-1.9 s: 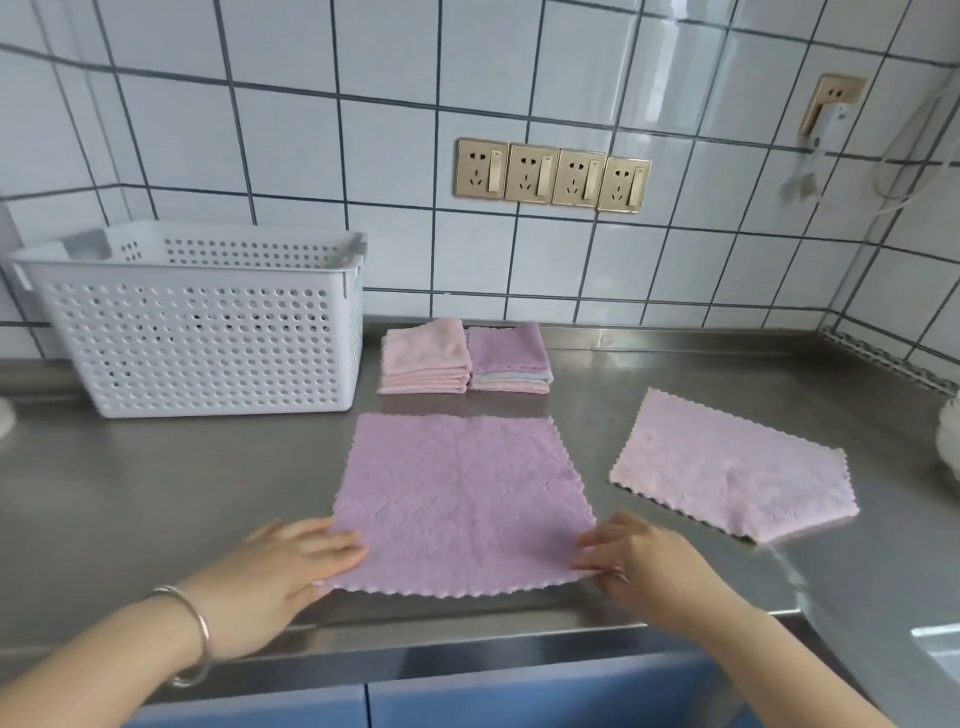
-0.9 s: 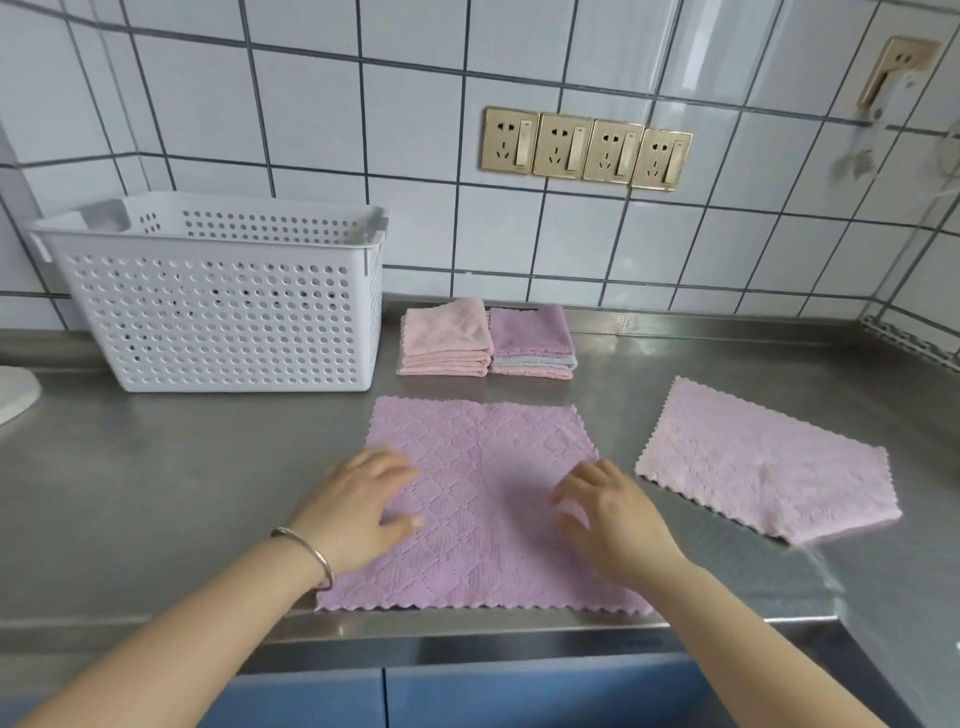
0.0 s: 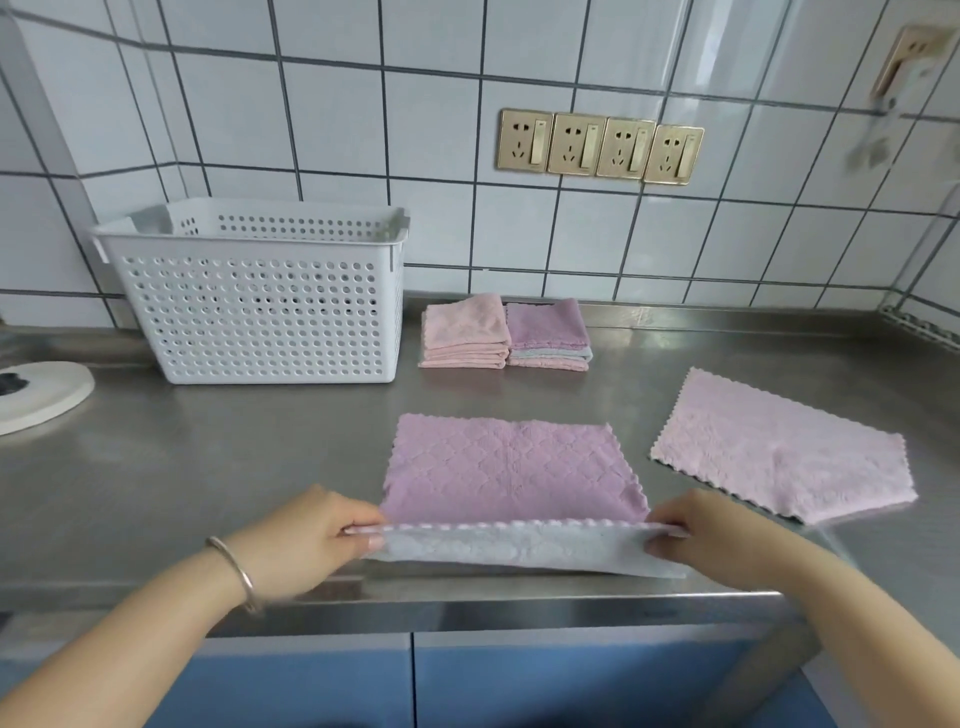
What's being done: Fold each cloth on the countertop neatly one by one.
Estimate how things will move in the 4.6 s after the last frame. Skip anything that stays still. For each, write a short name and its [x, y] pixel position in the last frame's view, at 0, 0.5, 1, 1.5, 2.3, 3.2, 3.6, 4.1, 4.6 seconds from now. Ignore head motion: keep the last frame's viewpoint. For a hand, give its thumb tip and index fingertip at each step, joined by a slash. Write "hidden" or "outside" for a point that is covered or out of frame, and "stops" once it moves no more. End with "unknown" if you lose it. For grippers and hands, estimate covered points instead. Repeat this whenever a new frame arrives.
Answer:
purple cloth with grey reverse side: [513, 495] [519, 467] [512, 466] [528, 464] [496, 465] [451, 448] [447, 456] [471, 415] [552, 289]
left hand: [386, 531]/[364, 563] [399, 421]/[399, 420] [402, 423]/[394, 430] [528, 465]/[520, 426] [536, 422]/[528, 435] [407, 427]/[402, 400] [408, 430]/[382, 421] [440, 403]/[418, 414] [537, 286]/[520, 274]
right hand: [649, 542]/[684, 557] [610, 444]/[611, 449] [609, 439]/[614, 448] [617, 474]/[662, 481] [601, 462]/[590, 429] [502, 482]/[469, 438] [492, 458]/[486, 441] [508, 437]/[517, 444] [575, 299]/[582, 308]

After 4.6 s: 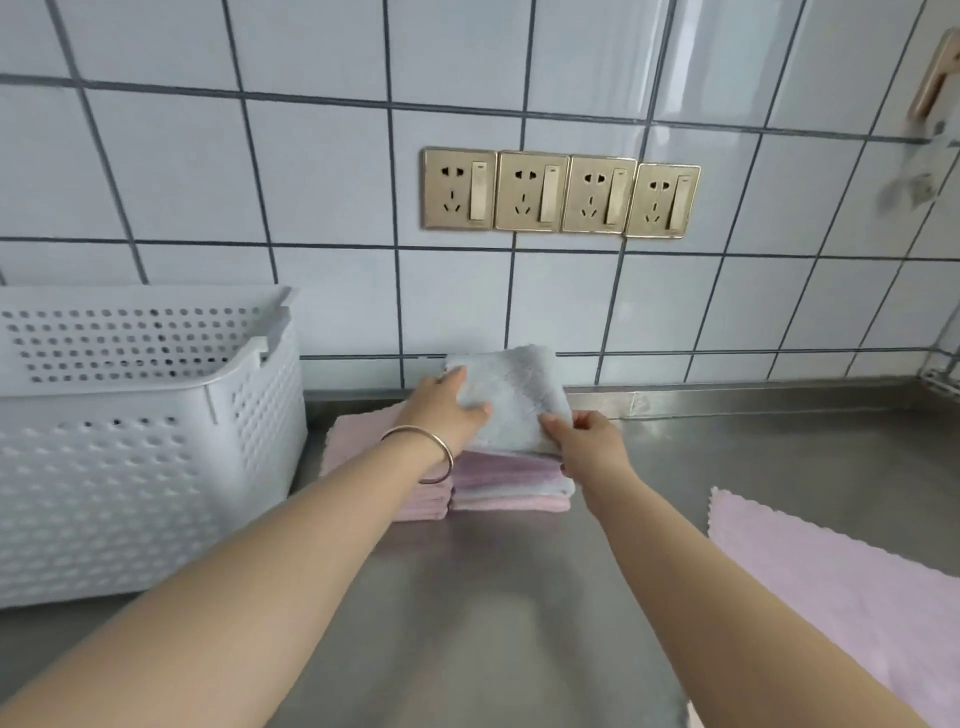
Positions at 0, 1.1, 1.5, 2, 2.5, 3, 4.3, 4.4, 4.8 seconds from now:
purple cloth with grey reverse side: [510, 399] [509, 437] stops
pink cloth with green reverse side: [847, 600] [855, 627] [625, 644] [445, 704] [460, 666] [468, 711] [454, 722] [452, 709] [456, 687]
left hand: [487, 397]/[465, 373] outside/[417, 711] outside outside outside outside outside [193, 712]/[198, 698] [223, 684]/[224, 668]
right hand: [544, 411]/[556, 425] [736, 696]/[727, 671] outside outside outside outside outside [599, 718]/outside [596, 680]/[600, 688]

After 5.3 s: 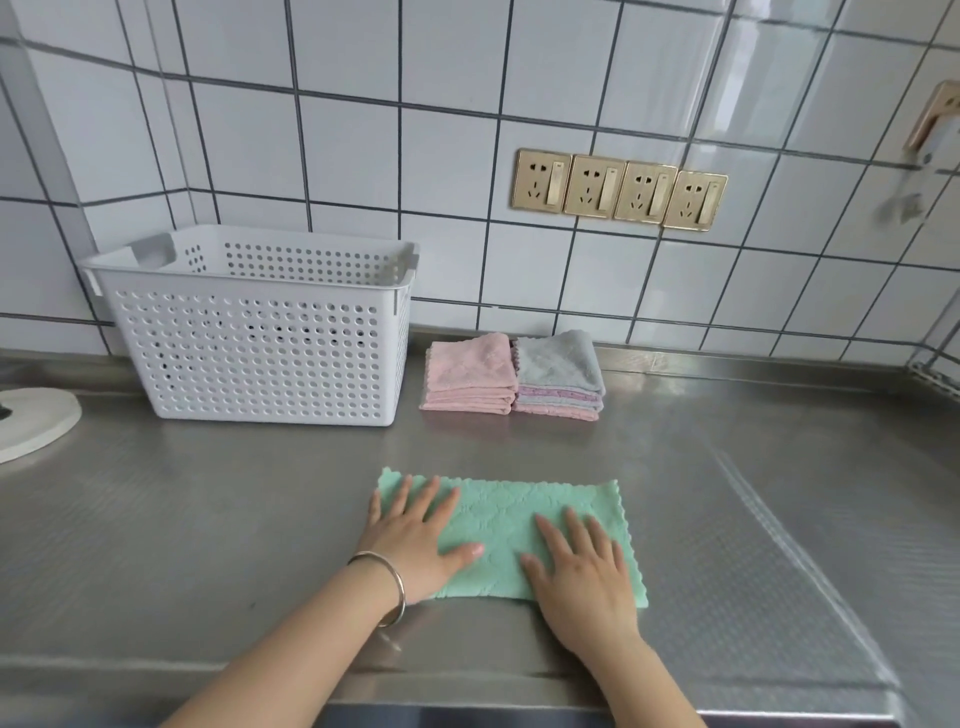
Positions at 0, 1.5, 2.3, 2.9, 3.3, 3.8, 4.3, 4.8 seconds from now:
pink cloth with green reverse side: [504, 537] [430, 530] [442, 527] [442, 533] [507, 447] [563, 329] [561, 363] [561, 375]
left hand: [494, 553]/[461, 479] [399, 483]/[392, 515] [444, 521]/[431, 475] [413, 514]/[383, 525] [478, 430]/[484, 413] [537, 319]/[543, 312] [532, 351]/[535, 345] [551, 371]/[531, 354]
right hand: [518, 551]/[533, 514] [495, 575]/[461, 503] [444, 520]/[466, 493] [490, 537]/[496, 540] [536, 465]/[547, 471] [593, 329]/[603, 334] [588, 371]/[596, 368] [565, 359]/[571, 400]

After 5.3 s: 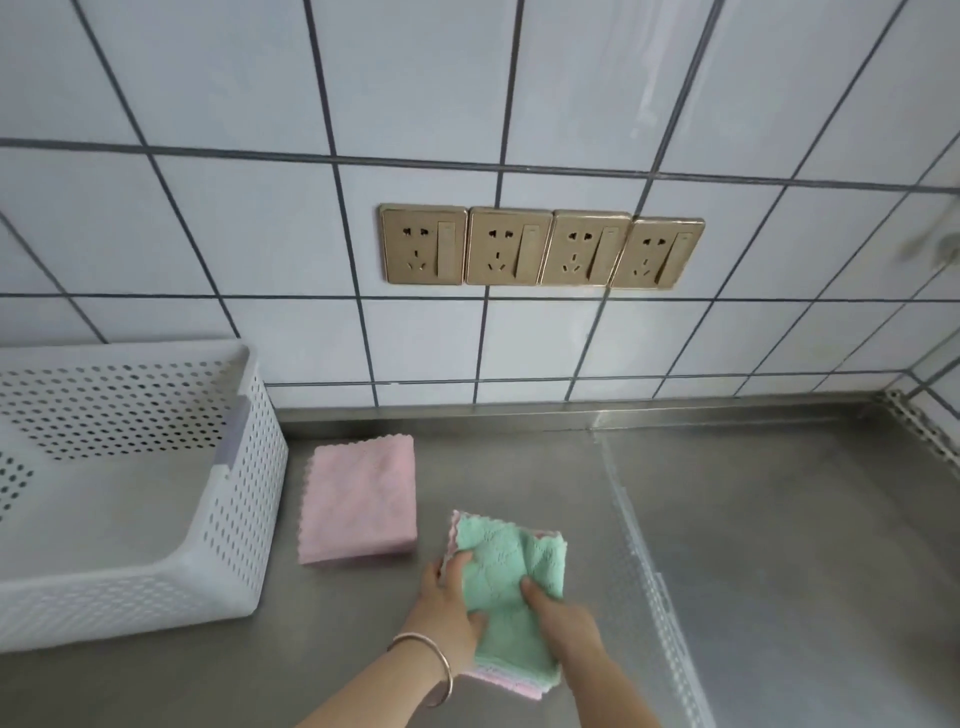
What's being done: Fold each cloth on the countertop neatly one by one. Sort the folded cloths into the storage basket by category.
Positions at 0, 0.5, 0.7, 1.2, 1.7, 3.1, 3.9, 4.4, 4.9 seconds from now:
pink cloth with green reverse side: [507, 593] outside outside outside [52, 511] [35, 513] [16, 510] stops
stack of folded purple, grey and pink cloths: [507, 680] hidden hidden hidden [41, 586] stops
stack of folded pink cloths: [358, 498] [358, 498] [358, 498] [358, 498] [358, 498] [358, 498] [358, 498] [355, 507] [388, 498]
left hand: [481, 612]/[472, 547] outside outside/[6, 678] outside outside [24, 550]/[68, 454] [229, 399]/[249, 329] [321, 505]/[283, 512] [354, 484]/[360, 515]
right hand: [518, 579]/[531, 615] outside/[387, 727] [141, 720]/[230, 623] [1, 430]/[30, 447] [52, 496]/[105, 515] [23, 527]/[69, 449] [305, 345]/[322, 324] [397, 487]/[400, 517] [427, 472]/[429, 498]

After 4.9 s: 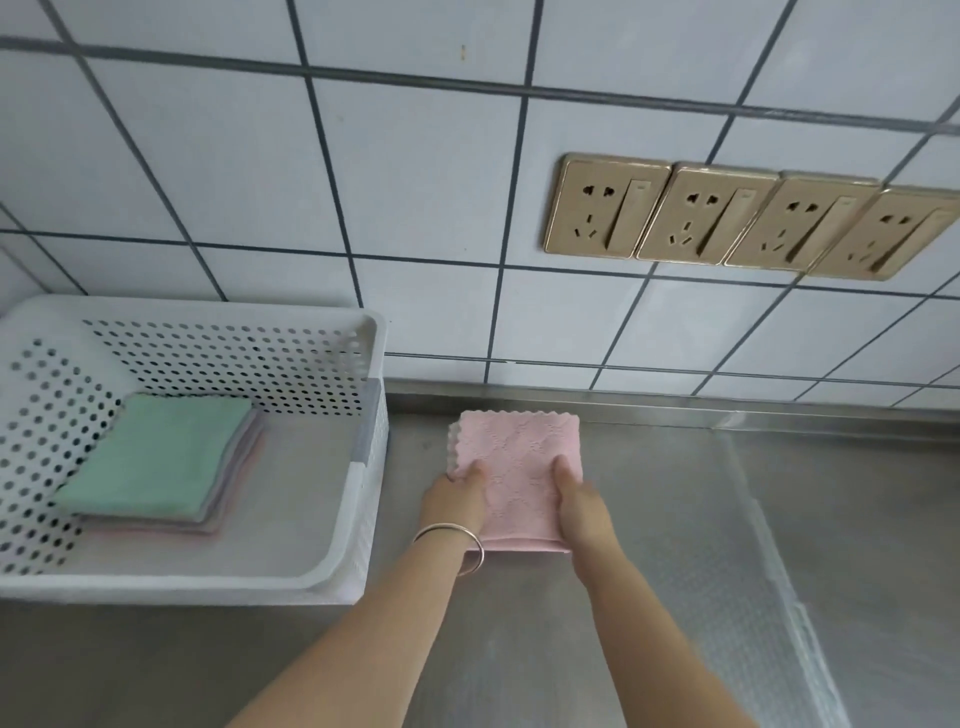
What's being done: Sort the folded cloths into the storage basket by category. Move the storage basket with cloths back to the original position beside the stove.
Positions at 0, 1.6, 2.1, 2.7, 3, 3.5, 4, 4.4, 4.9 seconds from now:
stack of folded pink cloths: [516, 479] [298, 472] [289, 471] [280, 471] [304, 468] [282, 465] stops
white perforated plastic basket: [183, 453] [183, 453] [183, 453] [183, 453] [183, 453] [183, 453] [115, 476] [110, 484] [116, 563]
left hand: [480, 461]/[480, 492] [225, 450]/[237, 448] [202, 502]/[234, 425] [232, 507]/[260, 416] [258, 500]/[296, 441] [206, 410]/[226, 396] outside outside outside/[0, 391]
right hand: [559, 455]/[551, 480] [341, 480]/[359, 488] [232, 497]/[260, 433] [302, 432]/[324, 413] [320, 469]/[343, 466] [258, 393]/[273, 386] [349, 406]/[374, 352] [351, 388]/[336, 420] [447, 514]/[419, 551]

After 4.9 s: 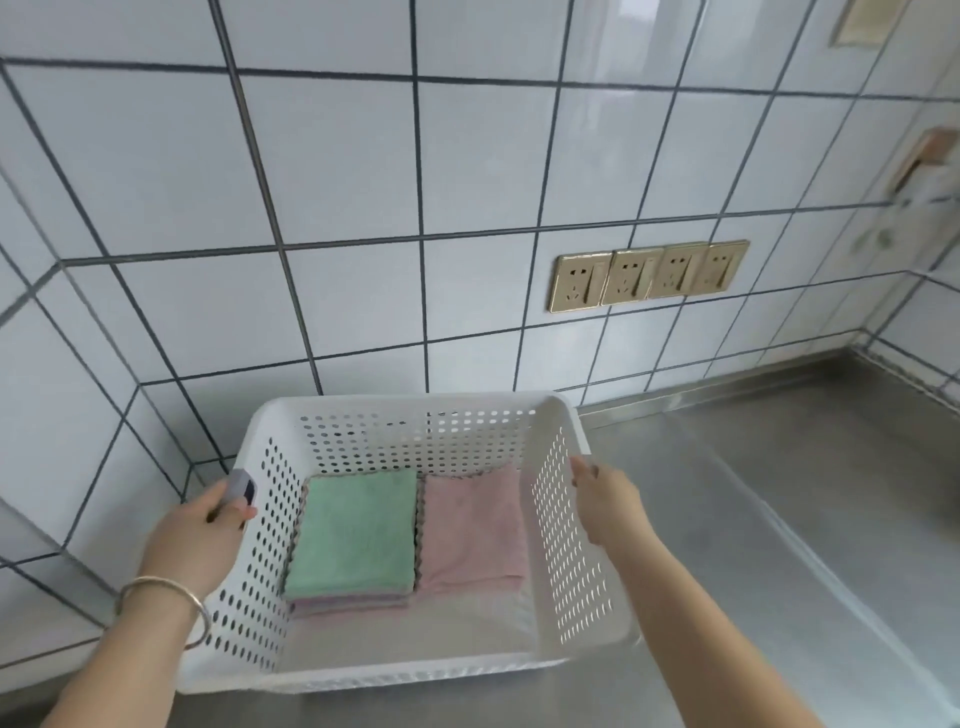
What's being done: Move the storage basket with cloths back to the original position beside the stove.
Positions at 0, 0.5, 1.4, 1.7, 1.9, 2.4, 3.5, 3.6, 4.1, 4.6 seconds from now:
white perforated plastic basket: [413, 543] outside hidden hidden hidden hidden hidden hidden hidden hidden
left hand: [246, 489]/[254, 474] [341, 533]/[356, 543] unknown
right hand: [585, 468]/[575, 496] outside unknown

